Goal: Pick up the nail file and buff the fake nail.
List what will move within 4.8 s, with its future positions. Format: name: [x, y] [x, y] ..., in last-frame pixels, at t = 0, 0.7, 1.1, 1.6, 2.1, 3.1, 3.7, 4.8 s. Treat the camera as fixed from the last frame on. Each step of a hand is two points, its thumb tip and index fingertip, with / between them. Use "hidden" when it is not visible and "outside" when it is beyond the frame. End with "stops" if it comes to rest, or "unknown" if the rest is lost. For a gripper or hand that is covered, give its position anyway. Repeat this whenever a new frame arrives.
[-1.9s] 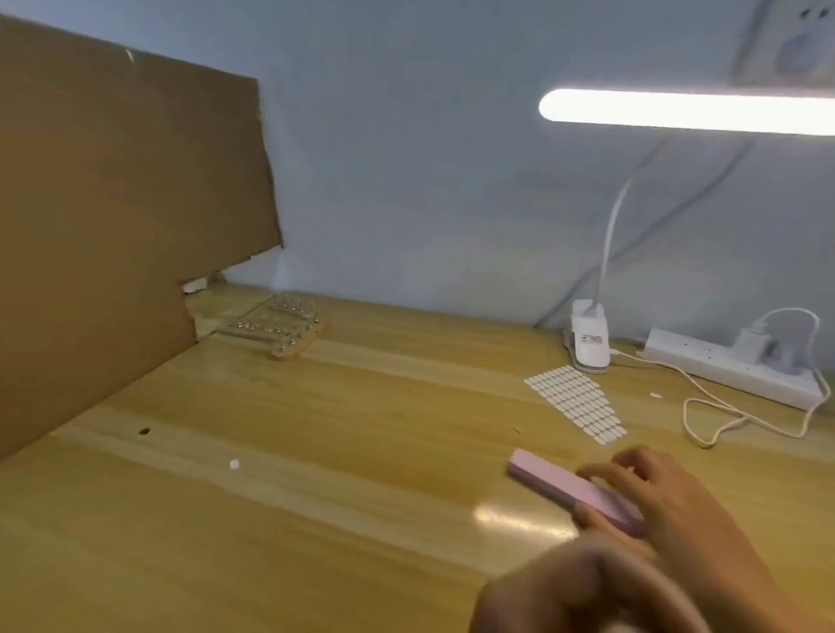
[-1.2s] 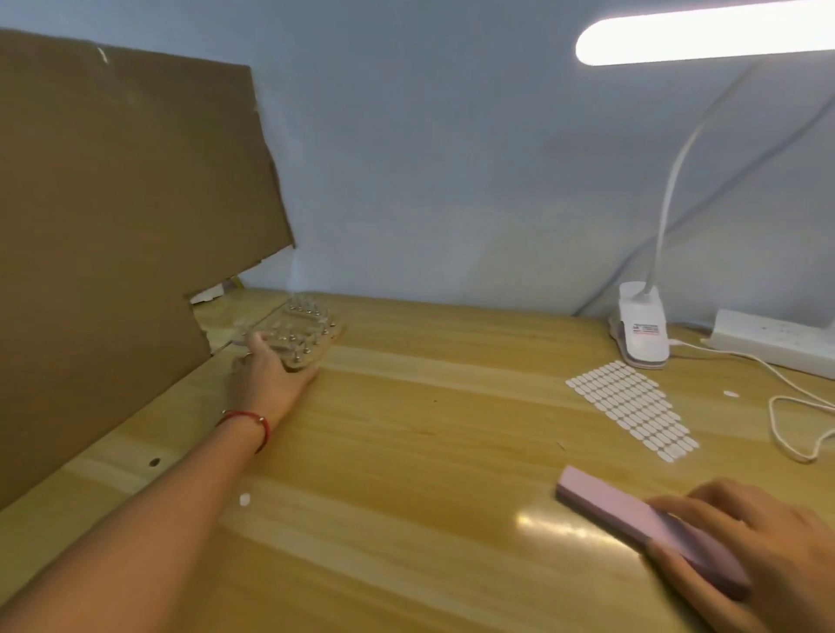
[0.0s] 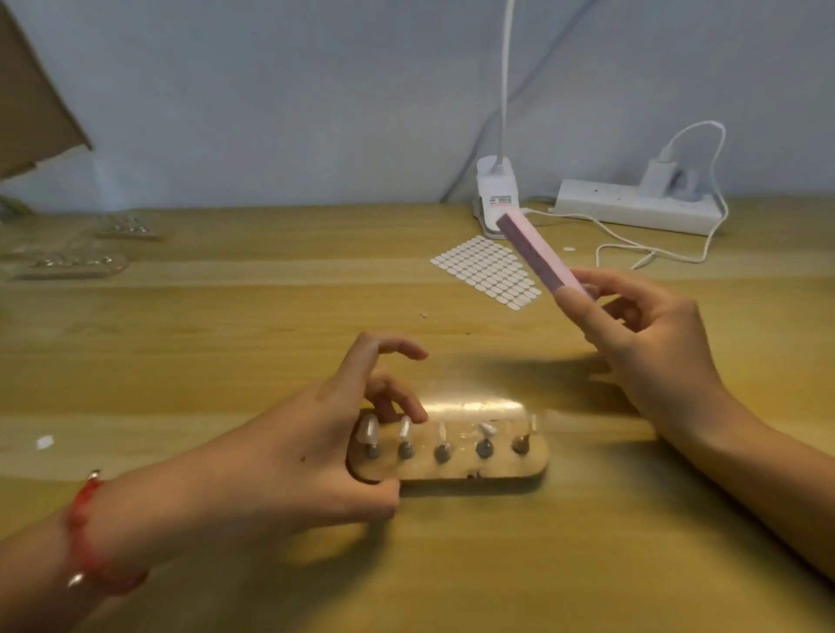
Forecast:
pink nail buffer file: [551, 268] [541, 286] [529, 293] [539, 293] [507, 312] [495, 320] [506, 313] hidden
wooden nail stand with pegs: [445, 452] [512, 460] stops
fake nail on metal peg: [370, 437] [438, 446] [443, 477] [461, 303] [466, 320] hidden hidden hidden
left hand: [410, 496]/[433, 350] [474, 502]/[472, 395] [461, 466]/[456, 467] [471, 317]/[487, 306] [458, 321]/[478, 308] [465, 332]/[483, 316] [467, 328]/[479, 310] unknown
right hand: [565, 287]/[561, 252] [548, 299]/[542, 269] [544, 317]/[532, 286] [554, 309]/[533, 271] [523, 329]/[500, 294] [514, 341]/[484, 305] [510, 335]/[490, 298] unknown

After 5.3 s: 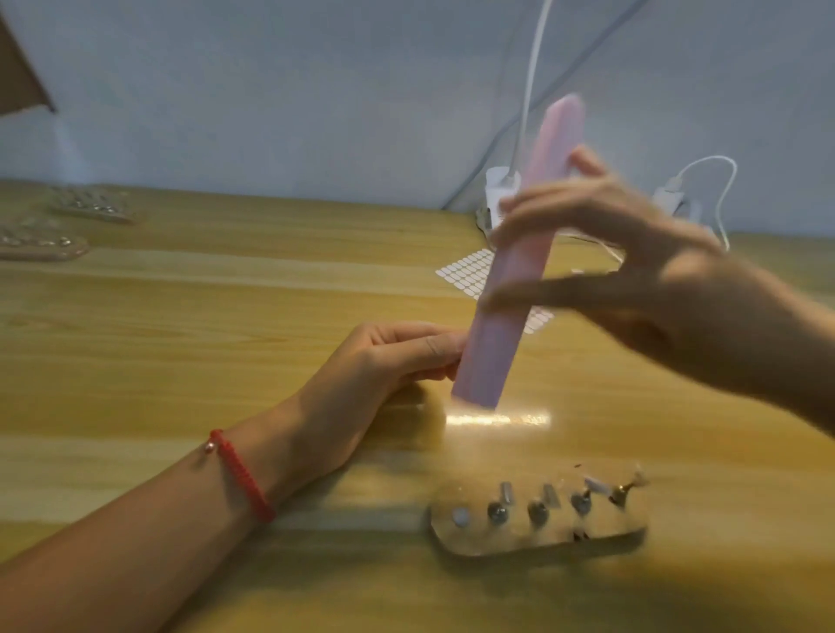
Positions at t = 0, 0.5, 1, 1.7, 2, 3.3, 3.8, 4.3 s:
pink nail buffer file: hidden hidden [517, 265] [492, 289] [498, 296] [494, 329] [471, 364] [473, 363]

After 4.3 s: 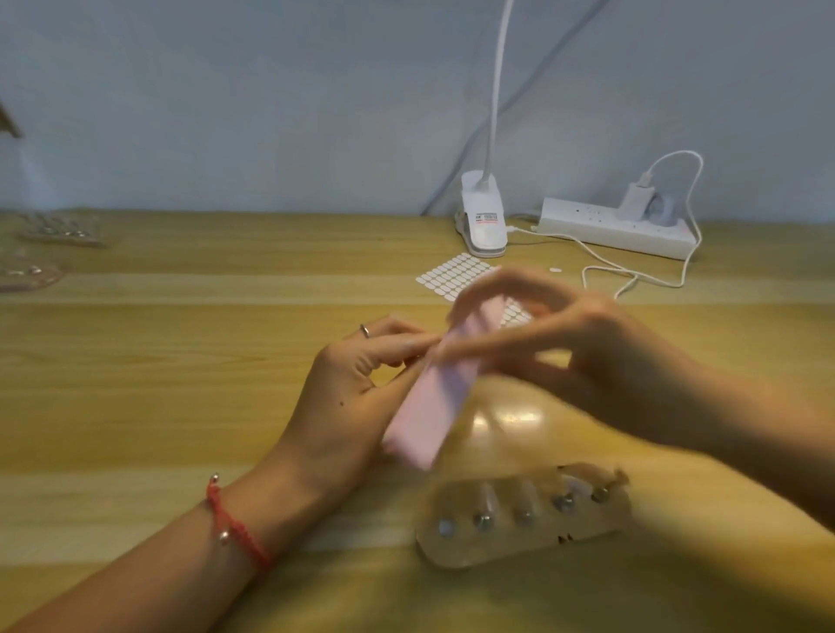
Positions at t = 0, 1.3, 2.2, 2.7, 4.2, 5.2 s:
pink nail buffer file: [450, 372] [542, 280] [514, 306] [489, 335] [455, 380] [462, 370]
left hand: [452, 365]/[472, 337] [463, 376]/[478, 359] [460, 382]/[474, 382] [458, 374]/[478, 379] [443, 355]/[474, 364] [461, 375]/[475, 378]
right hand: [479, 359]/[435, 337] [545, 309]/[498, 290] [521, 331]/[471, 320] [499, 345]/[460, 324] [490, 362]/[437, 374] [489, 363]/[441, 362]

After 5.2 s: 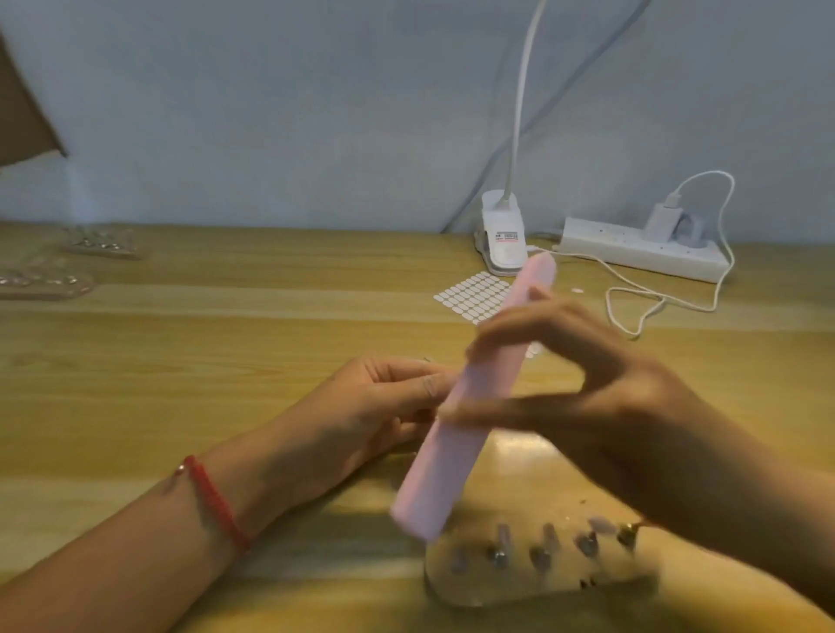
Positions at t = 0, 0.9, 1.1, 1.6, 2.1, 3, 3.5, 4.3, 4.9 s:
pink nail buffer file: [479, 392] [509, 348] [465, 410] [469, 408] [502, 377] [471, 407] [549, 362] [518, 364] [518, 364]
fake nail on metal peg: hidden [467, 360] hidden hidden hidden hidden [476, 368] [499, 386] [494, 385]
left hand: [478, 397]/[492, 401] [473, 382]/[494, 381] [476, 376]/[492, 366] [469, 388]/[492, 361] [474, 399]/[495, 369] [485, 389]/[497, 365] [476, 379]/[485, 363] [494, 415]/[497, 394] [489, 406]/[492, 391]
right hand: [507, 385]/[457, 382] [531, 352]/[482, 347] [499, 398]/[447, 395] [502, 400]/[455, 390] [519, 379]/[478, 360] [506, 391]/[452, 389] [531, 380]/[511, 324] [532, 396]/[512, 377] [517, 410]/[502, 386]

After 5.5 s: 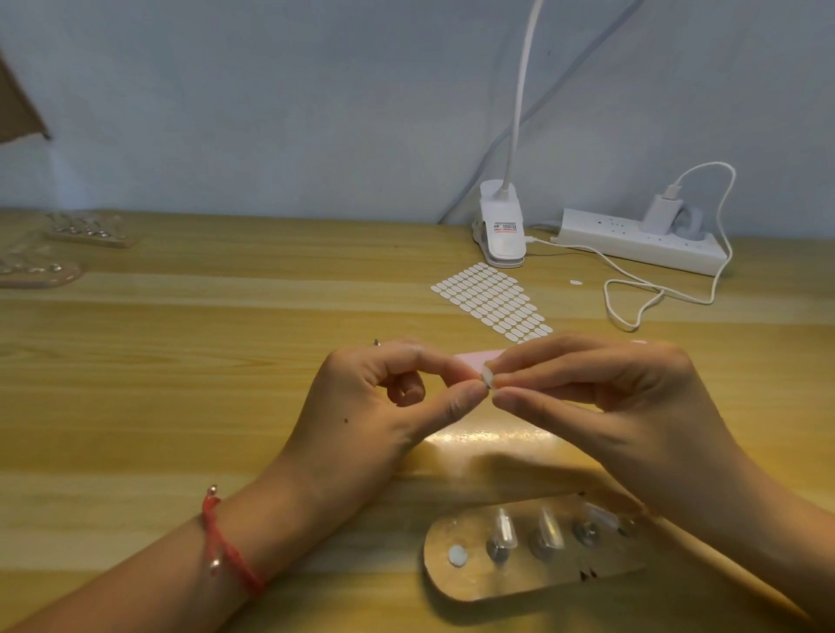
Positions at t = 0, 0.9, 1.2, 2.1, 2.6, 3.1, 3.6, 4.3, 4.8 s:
pink nail buffer file: [489, 358] [489, 358] [489, 358] [489, 358] [489, 358] [523, 341] [526, 347] [507, 350] [536, 327]
fake nail on metal peg: [487, 378] [495, 373] [509, 379] [477, 351] [461, 337] [460, 340] hidden hidden [455, 339]
left hand: [490, 400]/[487, 389] [500, 391]/[490, 365] [507, 392]/[510, 369] [512, 396]/[527, 362] [461, 349]/[475, 327] [450, 342]/[469, 321] [445, 339]/[455, 316] [433, 329]/[439, 308] [460, 358]/[485, 351]
right hand: [507, 405]/[487, 384] [521, 397]/[481, 349] [513, 390]/[467, 333] [536, 414]/[503, 322] [548, 386]/[509, 340] [531, 363]/[495, 310] [533, 370]/[491, 319] [494, 389]/[472, 328] [565, 339]/[533, 276]

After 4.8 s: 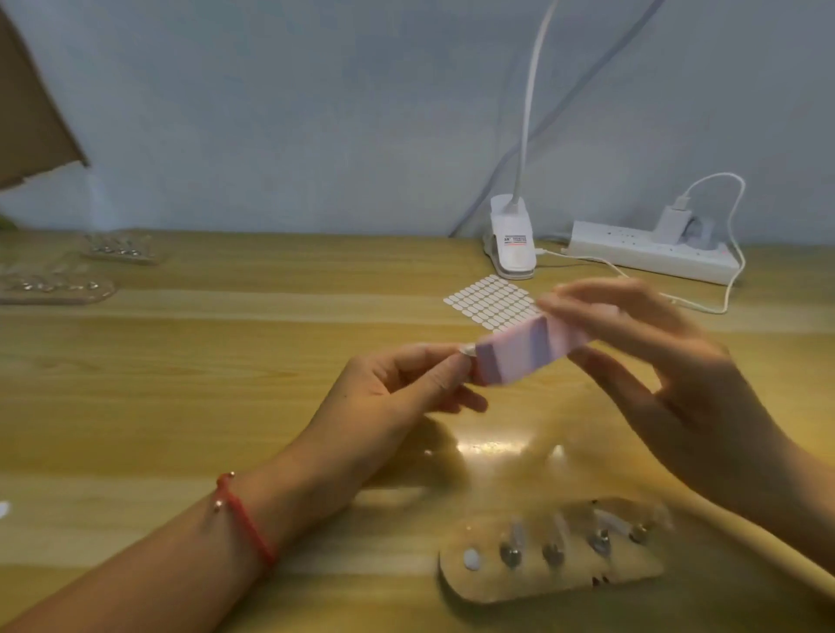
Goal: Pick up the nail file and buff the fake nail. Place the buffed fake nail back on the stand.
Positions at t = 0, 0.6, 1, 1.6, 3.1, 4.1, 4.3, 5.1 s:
pink nail buffer file: [545, 339] [506, 359] [492, 346] [482, 361] [585, 299] [616, 395] [613, 396] [609, 402]
fake nail on metal peg: [468, 351] hidden hidden hidden [478, 367] [482, 541] [486, 541] [472, 551]
left hand: [473, 369]/[497, 362] [476, 392]/[495, 401] [458, 385]/[488, 391] [478, 393]/[486, 382] [474, 372]/[487, 363] [519, 581]/[479, 470] [522, 594]/[490, 456] outside/[496, 466]
right hand: [574, 351]/[542, 291] [528, 369]/[474, 372] [517, 355]/[460, 360] [504, 365]/[449, 377] [601, 306]/[559, 275] [640, 411]/[592, 377] [639, 413]/[589, 377] [630, 412]/[586, 380]

